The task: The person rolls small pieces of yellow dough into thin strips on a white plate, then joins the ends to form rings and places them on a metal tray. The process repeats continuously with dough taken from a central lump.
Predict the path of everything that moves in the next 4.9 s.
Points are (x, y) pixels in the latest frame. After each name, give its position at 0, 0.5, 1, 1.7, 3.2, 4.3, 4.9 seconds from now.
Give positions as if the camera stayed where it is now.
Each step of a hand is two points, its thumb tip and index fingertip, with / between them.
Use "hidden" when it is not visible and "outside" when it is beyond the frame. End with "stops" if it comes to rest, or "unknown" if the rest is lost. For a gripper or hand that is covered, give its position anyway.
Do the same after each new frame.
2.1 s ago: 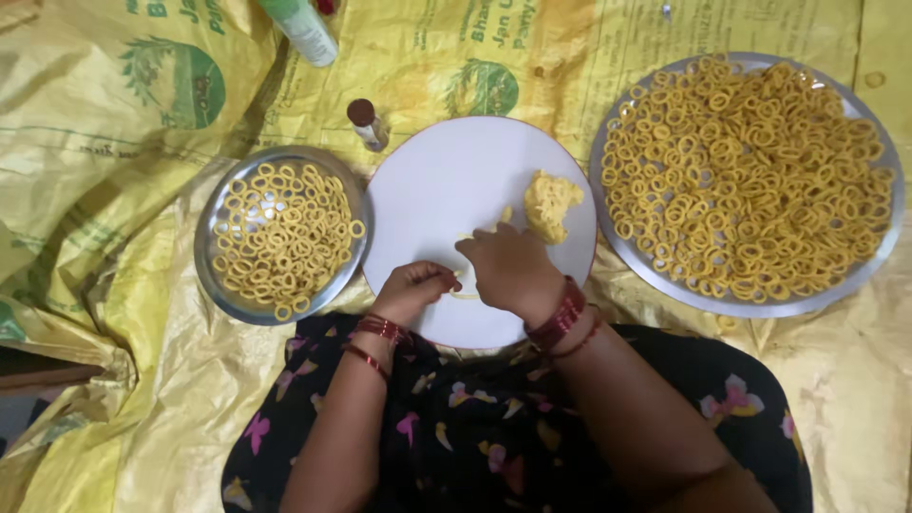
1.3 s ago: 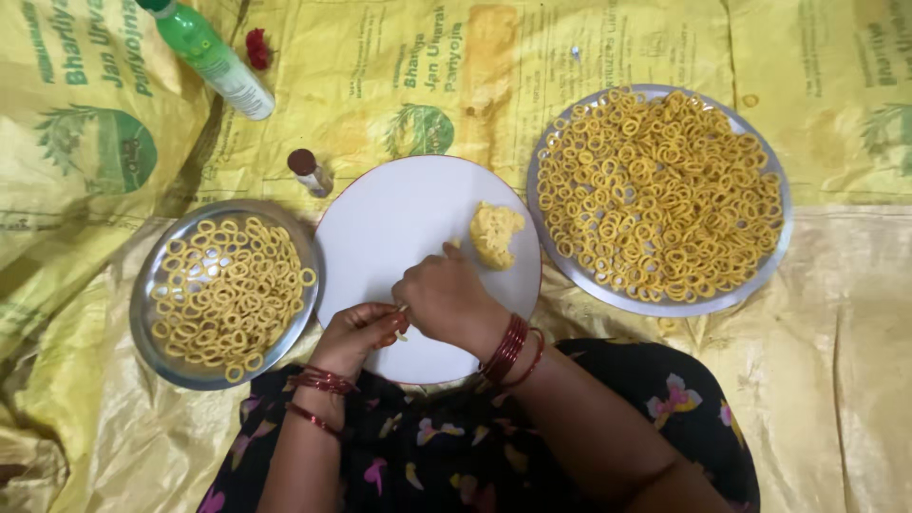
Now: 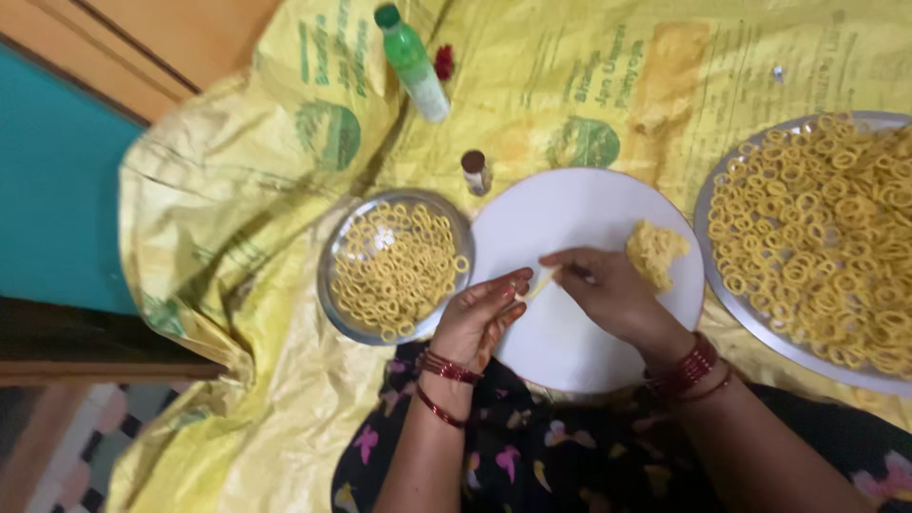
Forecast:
thin yellow dough strip: (539, 286) (535, 292) (523, 281) (524, 300) hidden hidden hidden
thin yellow dough strip: hidden hidden (607, 300) (607, 300) (607, 300) (607, 300) (594, 323)
left hand: (509, 287)/(522, 279) (518, 292)/(528, 285) (522, 296)/(527, 287) (415, 257)/(429, 256) (349, 284)/(342, 281) (349, 272)/(346, 270) (348, 277)/(345, 273)
right hand: (558, 278)/(547, 265) (547, 291)/(520, 263) (614, 252)/(627, 198) (689, 212)/(706, 174) (639, 279)/(638, 279) (632, 244)/(638, 236) (600, 367)/(609, 318)

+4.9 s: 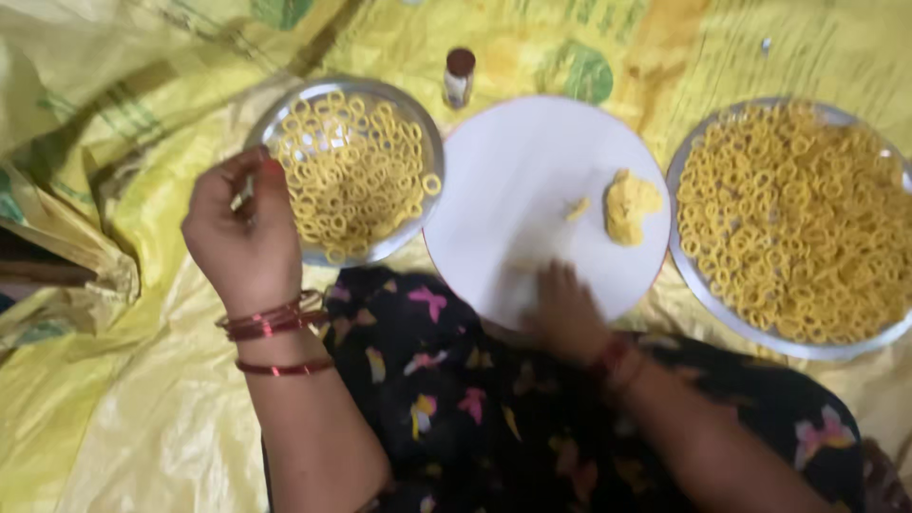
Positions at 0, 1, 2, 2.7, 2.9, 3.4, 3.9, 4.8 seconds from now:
thin yellow dough strip: (529, 265) hidden (526, 254) (526, 261) (526, 263) (521, 267) (517, 241) (521, 227)
left hand: (266, 160)/(261, 155) (258, 159)/(255, 152) (247, 163)/(242, 158) (264, 167)/(260, 160) (288, 168)/(284, 164) (452, 203)/(451, 204) (503, 233)/(518, 262) (514, 221)/(524, 221)
right hand: (526, 309)/(542, 262) (496, 257)/(520, 212) (485, 319)/(508, 270) (526, 275)/(529, 269) (567, 253)/(572, 249) (545, 268)/(548, 268) (551, 231)/(547, 216) (539, 264)/(539, 251)

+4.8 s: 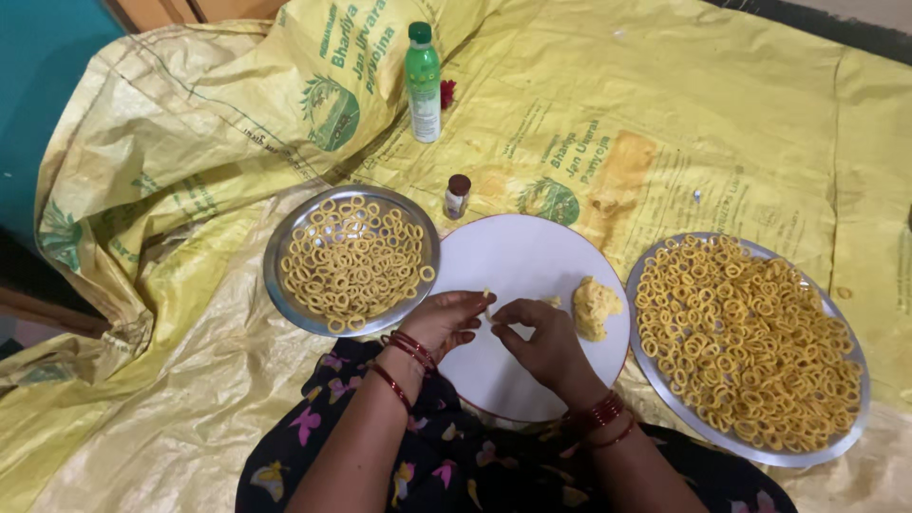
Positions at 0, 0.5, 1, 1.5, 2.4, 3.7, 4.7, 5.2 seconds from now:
thin yellow dough strip: (487, 304) (495, 306) (492, 317) (489, 324) hidden hidden hidden hidden
small yellow dough piece: (553, 302) (553, 302) (553, 302) (553, 302) (553, 302) hidden (494, 336) (494, 342)
left hand: (482, 299)/(491, 302) (482, 295)/(493, 307) (479, 290)/(493, 315) (479, 291)/(492, 312) (371, 255)/(358, 267) (352, 240)/(338, 238) (359, 242)/(344, 239) (359, 242)/(344, 241)
right hand: (498, 330)/(499, 320) (496, 319)/(513, 291) (493, 326)/(510, 288) (488, 333)/(503, 292) (587, 278)/(607, 261) (493, 322)/(524, 287) (455, 374)/(485, 336) (450, 384)/(479, 343)

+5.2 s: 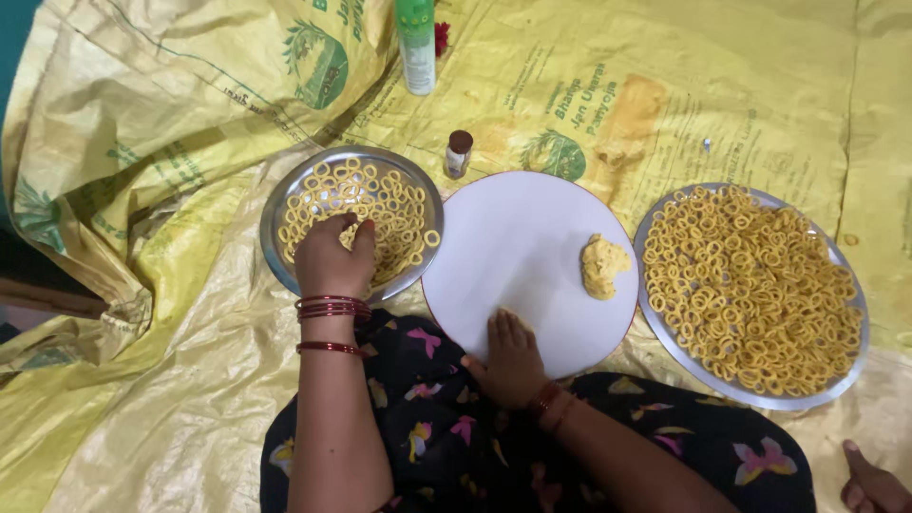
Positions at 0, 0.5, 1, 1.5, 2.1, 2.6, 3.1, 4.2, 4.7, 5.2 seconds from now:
small yellow dough piece: (510, 313) hidden hidden hidden (518, 319) (523, 298) stops
right hand: (468, 359)/(496, 315) (472, 352)/(499, 308) (477, 334)/(506, 293) (485, 322)/(514, 284) (467, 346)/(497, 306) (541, 274)/(567, 242) (496, 318)/(526, 281) (464, 347)/(473, 302) (467, 343)/(474, 299) (476, 334)/(480, 293)

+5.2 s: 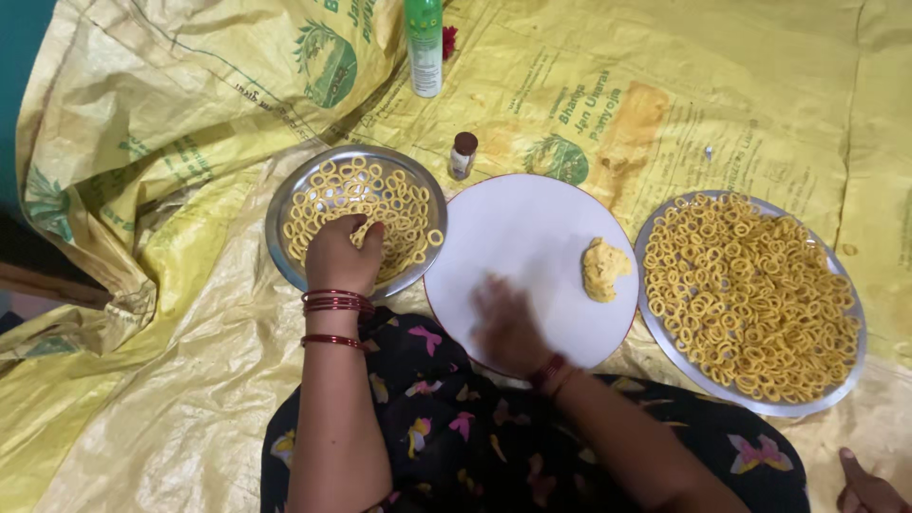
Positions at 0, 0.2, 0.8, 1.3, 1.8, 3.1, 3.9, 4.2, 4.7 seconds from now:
small yellow dough piece: (523, 296) (523, 296) (523, 296) (515, 295) (508, 292) (488, 318) (495, 300) (495, 300) (514, 296)
left hand: (380, 223)/(361, 218) (378, 225)/(361, 220) (385, 228)/(367, 221) (433, 271)/(419, 273) (483, 313)/(481, 299) (502, 298)/(498, 292) (485, 257)/(492, 271) (457, 235)/(458, 241) (443, 231)/(444, 231)
right hand: (475, 332)/(480, 291) (476, 326)/(482, 287) (569, 301)/(562, 262) (540, 350)/(546, 330) (522, 318)/(530, 315) (565, 272)/(561, 273) (597, 272)/(600, 247) (538, 293)/(524, 280) (525, 297)/(527, 294)

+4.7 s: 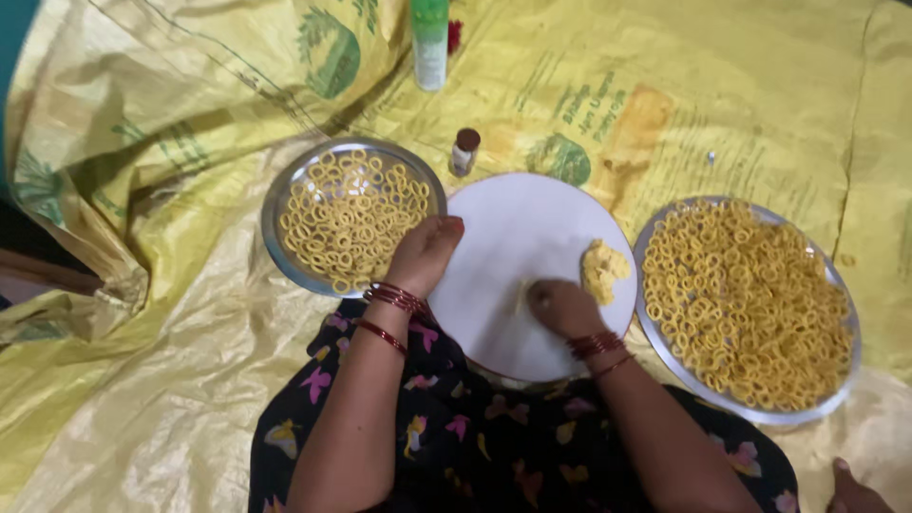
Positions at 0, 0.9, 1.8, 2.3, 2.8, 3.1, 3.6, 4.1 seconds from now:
small yellow dough piece: (522, 295) hidden hidden hidden hidden hidden (494, 293) hidden
left hand: (456, 227)/(456, 227) (460, 235)/(459, 226) (463, 240)/(460, 231) (496, 264)/(499, 234) (528, 333)/(557, 315) (483, 279)/(461, 254) (443, 261)/(416, 244) (442, 261)/(413, 244)
right hand: (533, 296)/(534, 293) (477, 324)/(508, 286) (468, 333)/(492, 290) (462, 338)/(482, 294) (481, 323)/(494, 284) (492, 323)/(513, 283) (499, 316)/(519, 284) (478, 336)/(492, 291)

